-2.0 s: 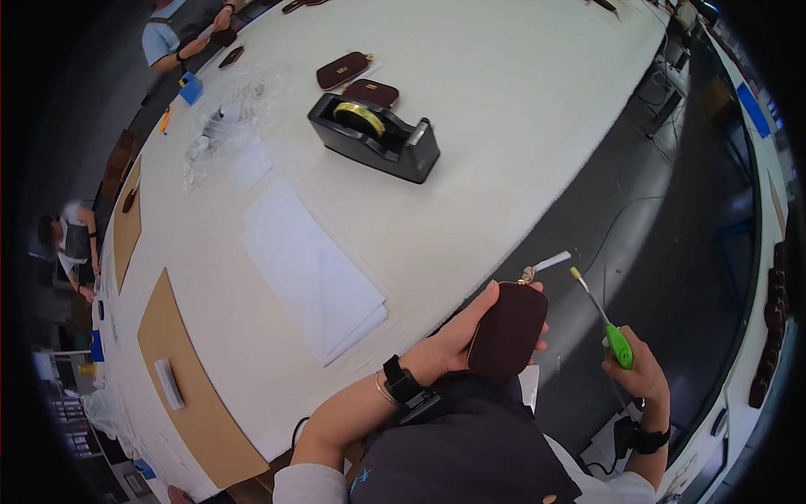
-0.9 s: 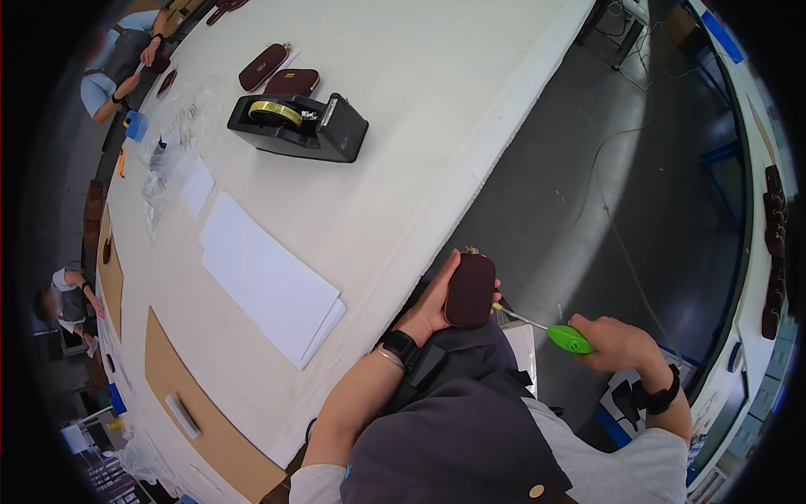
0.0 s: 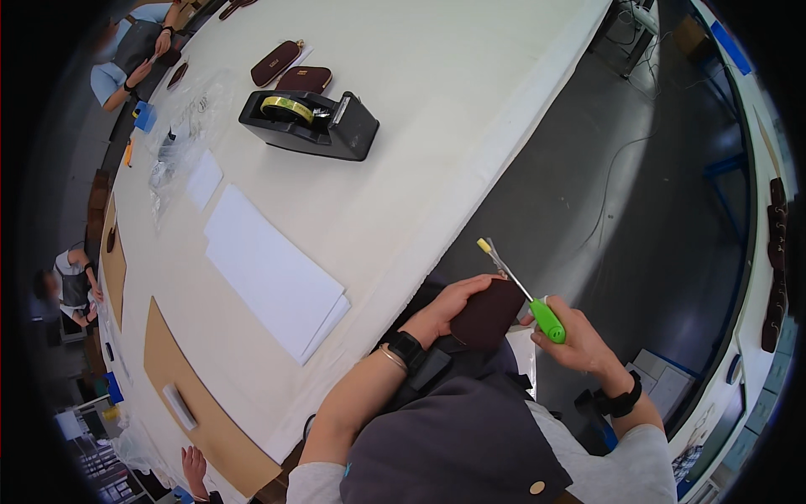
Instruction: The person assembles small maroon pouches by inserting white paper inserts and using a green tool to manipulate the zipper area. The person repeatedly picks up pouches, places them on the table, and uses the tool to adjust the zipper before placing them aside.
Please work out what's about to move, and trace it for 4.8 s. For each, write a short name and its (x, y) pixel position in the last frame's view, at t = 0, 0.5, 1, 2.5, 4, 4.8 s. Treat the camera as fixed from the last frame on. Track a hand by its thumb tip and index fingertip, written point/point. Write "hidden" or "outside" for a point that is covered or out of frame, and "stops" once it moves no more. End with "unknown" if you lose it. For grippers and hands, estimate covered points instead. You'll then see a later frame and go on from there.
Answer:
maroon zip pouch: (487, 314) (489, 344) (483, 304) (331, 309) (278, 275) (277, 278)
green air blow gun: (544, 316) (576, 298) (601, 297) (580, 249) (389, 79) (389, 79)
white tissue paper sheet: (276, 271) (276, 271) (276, 271) (276, 271) (276, 271) (255, 244)
left hand: (484, 275)/(504, 280) (498, 333)/(523, 316) (494, 291)/(517, 278) (299, 283)/(308, 232) (271, 285)/(252, 274) (288, 310)/(260, 287)
right hand: (535, 336)/(539, 319) (559, 322)/(564, 302) (587, 326)/(593, 308) (571, 280)/(559, 238) (265, 211)/(254, 204) (256, 244)/(233, 218)

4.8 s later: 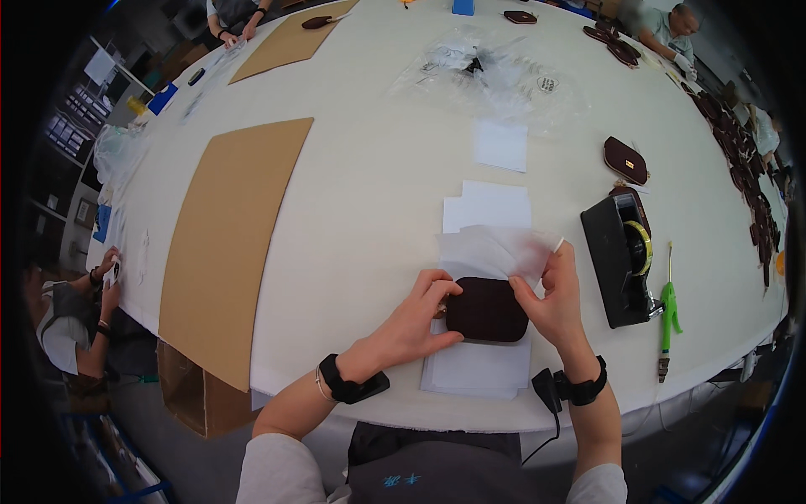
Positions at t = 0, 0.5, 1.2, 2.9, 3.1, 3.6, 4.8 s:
white tissue paper sheet: (491, 256) (483, 305) (485, 308) (479, 315) (475, 314) (475, 312) (479, 321)
left hand: (460, 336)/(461, 292) (451, 319)/(445, 292) (446, 314)/(452, 300) (435, 339)/(445, 329) (422, 351)/(436, 337) (449, 356)/(462, 350) (461, 336)/(461, 335)
right hand: (516, 278)/(530, 240) (526, 332)/(517, 320) (526, 339)/(515, 332) (493, 341)/(496, 330) (487, 339)/(493, 328) (479, 338)/(489, 323) (498, 385)/(496, 378)

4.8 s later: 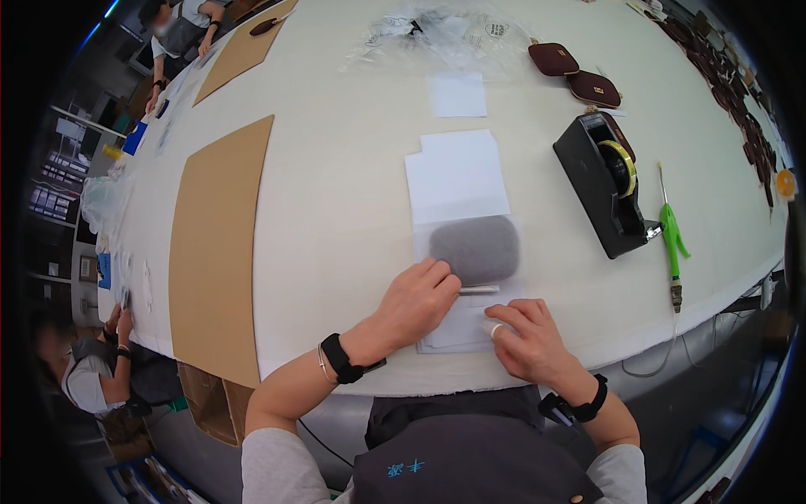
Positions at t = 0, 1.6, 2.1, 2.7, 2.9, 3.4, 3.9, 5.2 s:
white tissue paper sheet: (471, 275) (466, 257) (469, 249) (472, 245) (466, 245) (471, 241) (474, 241) (461, 246)
piece of clear tape: hidden hidden hidden hidden hidden (644, 228) (647, 248) (472, 225)
left hand: (452, 293)/(451, 292) (448, 286)/(449, 261) (467, 309)/(483, 274) (465, 314)/(480, 271) (462, 313)/(477, 271) (459, 315)/(472, 271) (460, 316)/(473, 272) (474, 297)/(484, 257)
right hand: (500, 338)/(496, 331) (507, 262)/(513, 257) (507, 255)/(514, 238) (520, 259)/(530, 246) (564, 249)/(568, 238) (640, 235)/(644, 219) (641, 254)/(661, 244) (508, 194)/(514, 178)

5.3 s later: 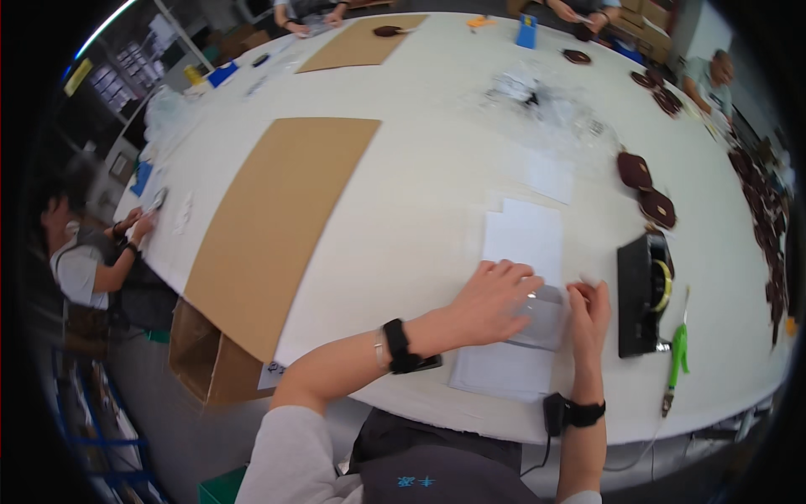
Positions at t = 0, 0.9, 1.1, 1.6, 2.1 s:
maroon zip pouch: (529, 315) (258, 203) stops
white tissue paper sheet: (526, 315) (258, 202) stops
maroon zip pouch: (635, 170) (635, 170) (635, 170) (634, 174) (612, 170)
left hand: (520, 322)/(536, 282) (274, 215)/(278, 221) (403, 190)/(397, 180) (623, 204)/(643, 176) (602, 150)/(604, 149)
right hand: (575, 291)/(579, 282) (565, 323)/(568, 316) (560, 322)/(565, 316) (548, 328)/(552, 323) (551, 316)/(556, 308)

